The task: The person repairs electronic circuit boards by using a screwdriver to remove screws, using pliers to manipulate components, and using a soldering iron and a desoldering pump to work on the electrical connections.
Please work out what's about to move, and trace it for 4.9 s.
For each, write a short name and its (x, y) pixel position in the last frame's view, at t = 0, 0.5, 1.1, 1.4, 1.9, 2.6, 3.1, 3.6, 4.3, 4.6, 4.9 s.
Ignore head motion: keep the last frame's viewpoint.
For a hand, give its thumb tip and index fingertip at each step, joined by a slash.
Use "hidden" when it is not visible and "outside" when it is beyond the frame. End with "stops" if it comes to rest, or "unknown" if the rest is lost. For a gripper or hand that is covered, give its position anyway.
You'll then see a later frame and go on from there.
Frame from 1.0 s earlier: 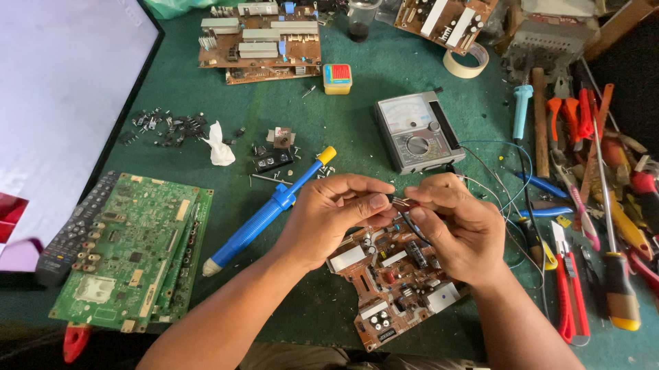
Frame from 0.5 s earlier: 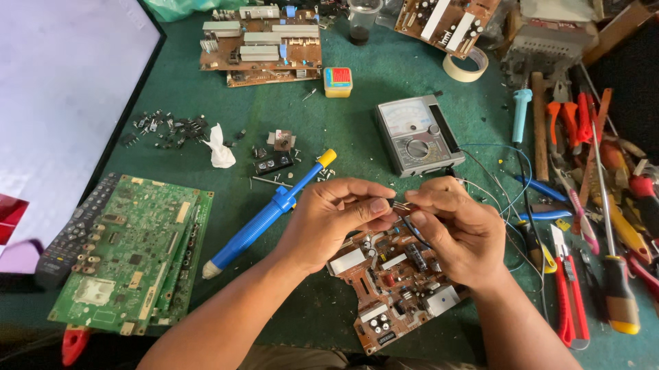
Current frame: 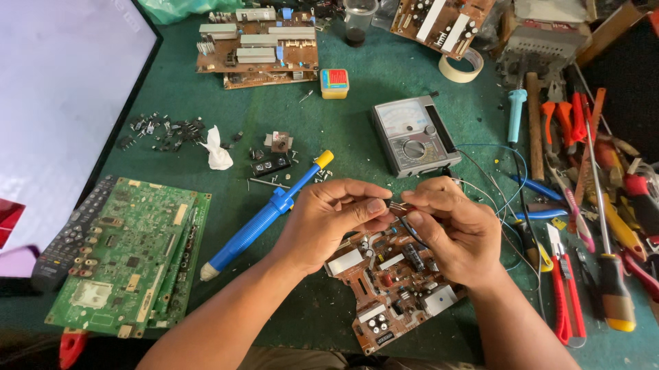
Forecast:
red and black multimeter probes: (416, 222) (417, 211) (409, 209) (410, 210) (410, 211) (410, 214) stops
left hand: (382, 205)/(387, 194) (372, 190)/(382, 189) (377, 192)/(383, 195) (378, 193)/(383, 195) stops
right hand: (409, 214)/(408, 196) (402, 216)/(404, 191) (396, 216)/(402, 197) (395, 216)/(401, 200) (397, 212)/(402, 195) (395, 216)/(396, 196) (400, 214)/(399, 197) stops

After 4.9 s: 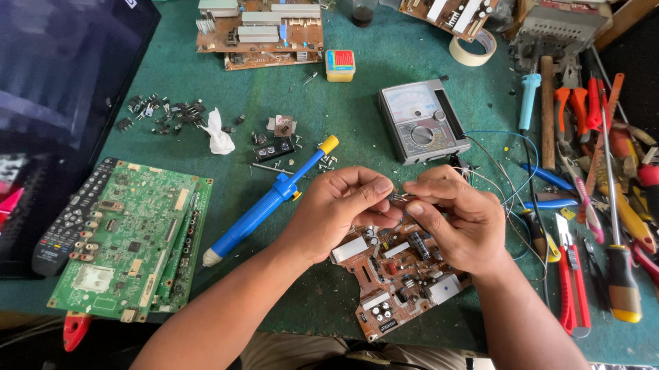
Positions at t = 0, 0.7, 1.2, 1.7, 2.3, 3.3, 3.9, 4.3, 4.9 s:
small black transistor: (395, 196) (371, 172) hidden hidden hidden hidden hidden hidden hidden
red and black multimeter probes: (422, 203) (433, 168) (454, 168) (466, 167) (463, 169) (476, 196) (497, 193) (542, 174) hidden
brown power supply circuit board: (396, 271) (396, 271) (396, 271) (396, 271) (396, 271) (396, 271) (405, 258) (399, 223) (385, 202)
left hand: (385, 186)/(391, 193) (357, 172)/(364, 160) (160, 148)/(172, 143) (192, 129)/(199, 114) (254, 137)/(255, 127) (330, 190)/(323, 187) (361, 263)/(355, 224) (354, 230)/(350, 194) (324, 196)/(322, 158)
right hand: (409, 204)/(408, 186) (431, 171)/(438, 154) (434, 164)/(444, 147) (444, 162)/(453, 144) (441, 164)/(449, 146) (452, 208)/(459, 182) (468, 206)/(471, 194) (495, 174)/(514, 167) (496, 158)/(491, 167)

